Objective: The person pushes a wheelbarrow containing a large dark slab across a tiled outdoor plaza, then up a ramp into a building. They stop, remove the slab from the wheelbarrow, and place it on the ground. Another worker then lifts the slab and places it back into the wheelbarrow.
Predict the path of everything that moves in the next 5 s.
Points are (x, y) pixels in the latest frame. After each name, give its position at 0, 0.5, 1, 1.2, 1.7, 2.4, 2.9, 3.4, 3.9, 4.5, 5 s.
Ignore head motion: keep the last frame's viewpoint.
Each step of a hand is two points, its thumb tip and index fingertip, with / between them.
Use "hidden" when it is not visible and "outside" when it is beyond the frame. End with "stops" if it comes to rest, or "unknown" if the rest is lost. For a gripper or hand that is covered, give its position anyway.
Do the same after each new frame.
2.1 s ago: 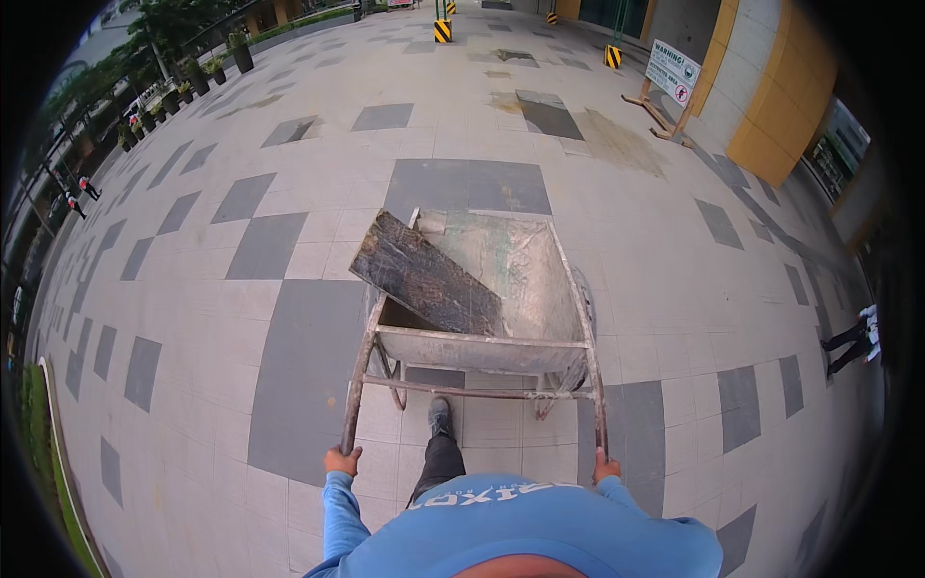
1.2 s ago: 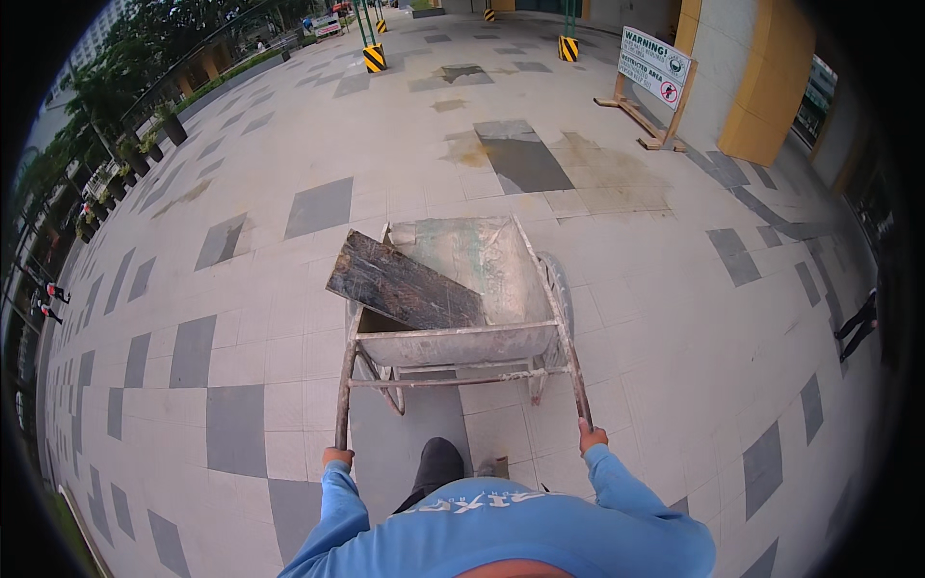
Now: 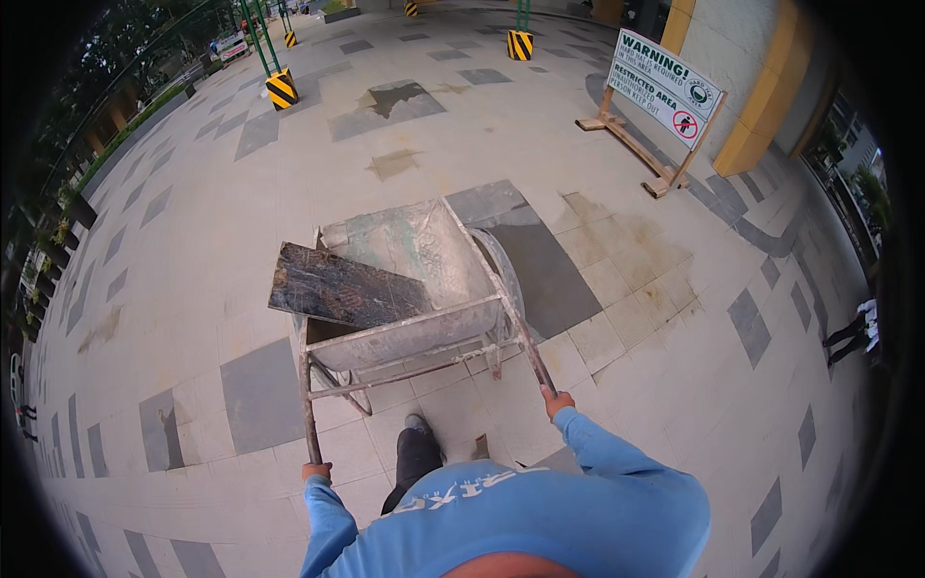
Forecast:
metal wheelbarrow with dark slab: (412, 293) (444, 294) (450, 299) (438, 294) (449, 296) (429, 298) (431, 288) (430, 296) (445, 293) (432, 297) (458, 285)
left hand: (330, 465)/(322, 470) (360, 454)/(351, 463) (370, 472)/(360, 480) (352, 463)/(344, 471) (366, 460)/(357, 468) (348, 471)/(339, 477) (350, 452)/(342, 459) (350, 464)/(343, 472) (366, 463)/(353, 469) (350, 465)/(343, 472) (373, 447)/(362, 456)
right hand: (545, 389)/(557, 399) (575, 383)/(589, 393) (592, 405)/(606, 414) (584, 392)/(596, 402) (592, 386)/(604, 400) (572, 406)/(580, 419) (567, 386)/(579, 397) (563, 406)/(574, 417) (579, 401)/(588, 415) (564, 401)/(573, 417) (591, 384)/(601, 399)

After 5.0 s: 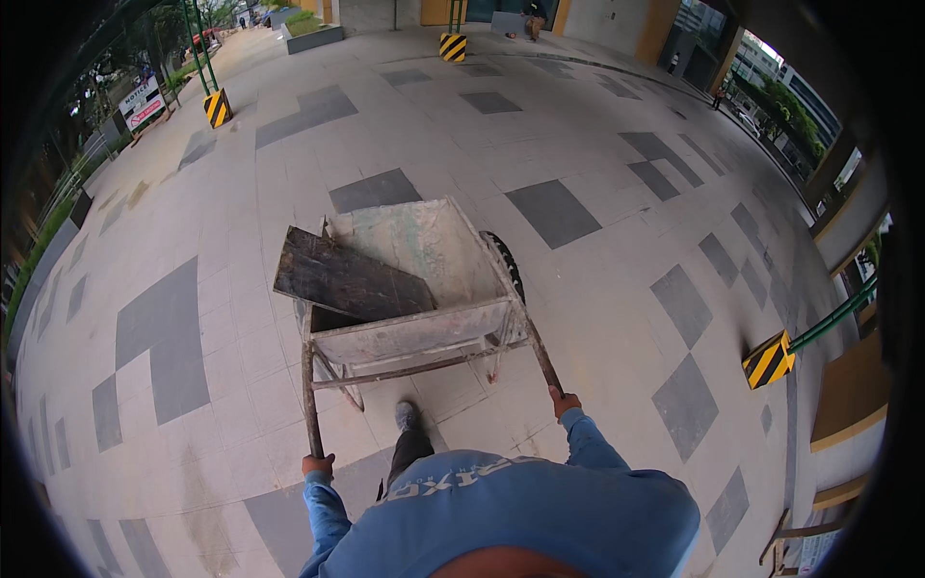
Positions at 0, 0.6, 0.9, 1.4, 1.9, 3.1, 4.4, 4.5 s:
metal wheelbarrow with dark slab: (413, 289) (398, 292) (391, 295) (389, 285) (388, 287) (370, 302) (374, 292) (372, 299)
left hand: (332, 456)/(322, 465) (304, 442)/(309, 467) (297, 436)/(305, 462) (299, 431)/(307, 456) (294, 444)/(302, 469) (279, 455)/(287, 479) (274, 457)/(273, 473) (275, 457)/(274, 473)
right hand: (550, 388)/(560, 403) (534, 397)/(542, 413) (528, 383)/(539, 397) (526, 379)/(537, 395) (521, 397)/(533, 411) (524, 414)/(533, 429) (527, 424)/(538, 441) (527, 424)/(538, 441)

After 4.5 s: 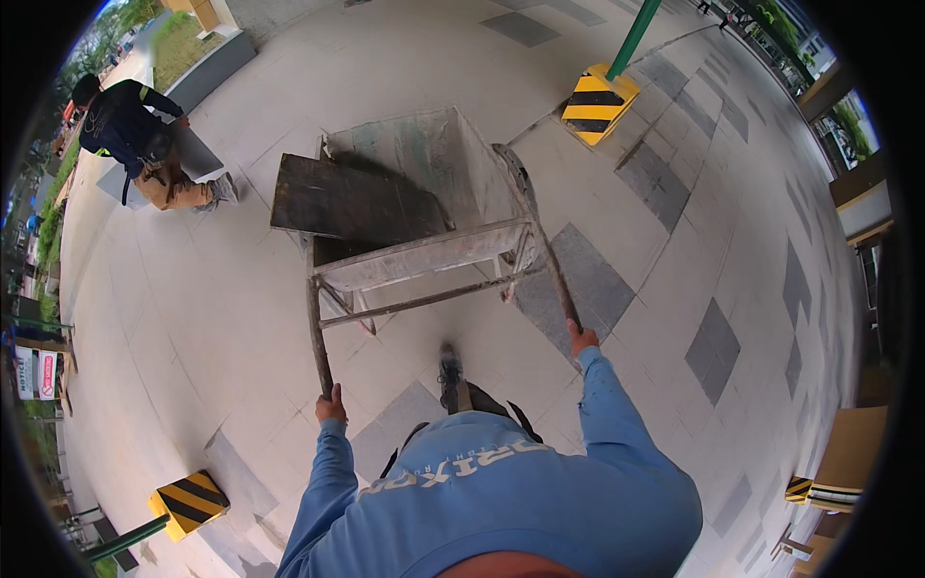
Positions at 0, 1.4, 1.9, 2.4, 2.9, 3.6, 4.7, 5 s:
metal wheelbarrow with dark slab: (416, 211) (445, 199) (438, 183) (413, 179) (418, 164) (447, 143) (477, 115) (472, 112)
left hand: (336, 382)/(335, 399) (349, 336)/(342, 357) (338, 353)/(330, 372) (283, 354)/(280, 378) (280, 315)/(276, 336) (307, 280)/(301, 300) (344, 211)/(333, 229) (339, 205)/(327, 223)
right hand: (569, 320)/(579, 337) (580, 304)/(580, 318) (575, 332)/(577, 349) (537, 347)/(540, 365) (529, 325)/(530, 344) (548, 302)/(549, 323) (569, 251)/(566, 277) (554, 258)/(553, 280)

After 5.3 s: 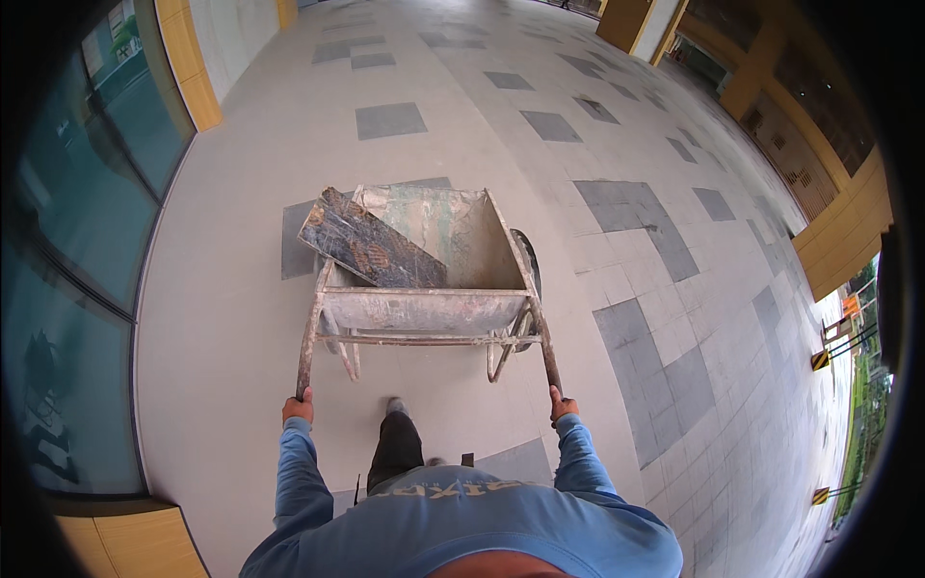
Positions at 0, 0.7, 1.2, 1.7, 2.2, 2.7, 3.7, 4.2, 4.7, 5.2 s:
metal wheelbarrow with dark slab: (428, 266) (415, 248) (394, 230) (390, 218) (389, 218) (397, 213) (363, 194) (390, 180) (380, 166) (364, 164)
left hand: (306, 390)/(300, 408) (297, 383)/(294, 402) (292, 359)/(288, 381) (292, 347)/(289, 368) (286, 354)/(286, 375) (294, 347)/(291, 368) (264, 334)/(262, 355) (301, 310)/(301, 333) (282, 294)/(278, 316) (264, 275)/(260, 296)
right hand: (550, 388)/(553, 409) (544, 373)/(550, 390) (534, 339)/(540, 358) (517, 327)/(524, 344) (508, 333)/(515, 352) (521, 324)/(530, 344) (501, 302)/(510, 322) (520, 265)/(534, 285) (505, 259)/(516, 282) (485, 262)/(498, 284)

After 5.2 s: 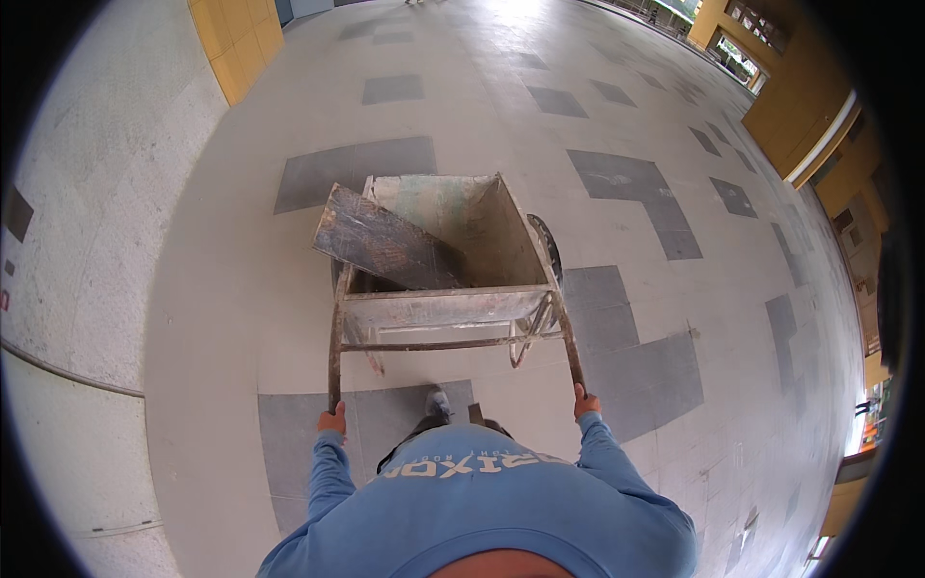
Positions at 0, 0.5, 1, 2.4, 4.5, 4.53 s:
metal wheelbarrow with dark slab: (445, 260) (419, 238) (422, 215) (377, 174) (485, 142) (494, 143)
left hand: (343, 402)/(340, 420) (320, 387)/(316, 406) (339, 374)/(335, 394) (294, 301)/(290, 321) (389, 278)/(382, 303) (399, 280)/(392, 305)
right hand: (579, 385)/(586, 399) (560, 364)/(565, 383) (571, 330)/(575, 348) (513, 272)/(523, 293) (610, 234)/(613, 256) (618, 234)/(622, 256)

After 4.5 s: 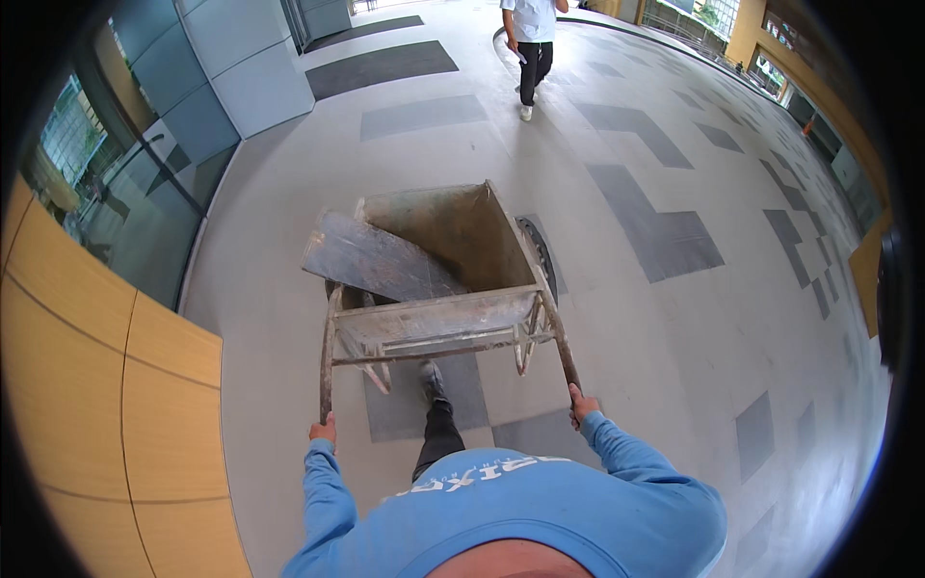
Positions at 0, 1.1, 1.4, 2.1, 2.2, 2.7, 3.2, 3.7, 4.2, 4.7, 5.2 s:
metal wheelbarrow with dark slab: (434, 273) (448, 186) (467, 178) (459, 143) (455, 140) (450, 124) (438, 101) (441, 82) (436, 71) (437, 71) (446, 66)
left hand: (331, 413)/(328, 430) (341, 289)/(334, 312) (366, 290)/(357, 309) (362, 235)/(356, 255) (357, 228)/(351, 247) (361, 208)/(354, 226) (348, 166)/(341, 180) (358, 137)/(352, 151) (360, 119)/(352, 132) (370, 115)/(364, 127) (385, 107)/(379, 117)
right hand: (572, 384)/(573, 408) (556, 282)/(557, 307) (579, 279)/(580, 304) (557, 222)/(559, 245) (552, 213)/(555, 235) (545, 185)/(548, 204) (517, 157)/(518, 173) (513, 122)/(516, 136) (492, 104)/(496, 114) (490, 108)/(496, 114) (500, 104)/(505, 109)

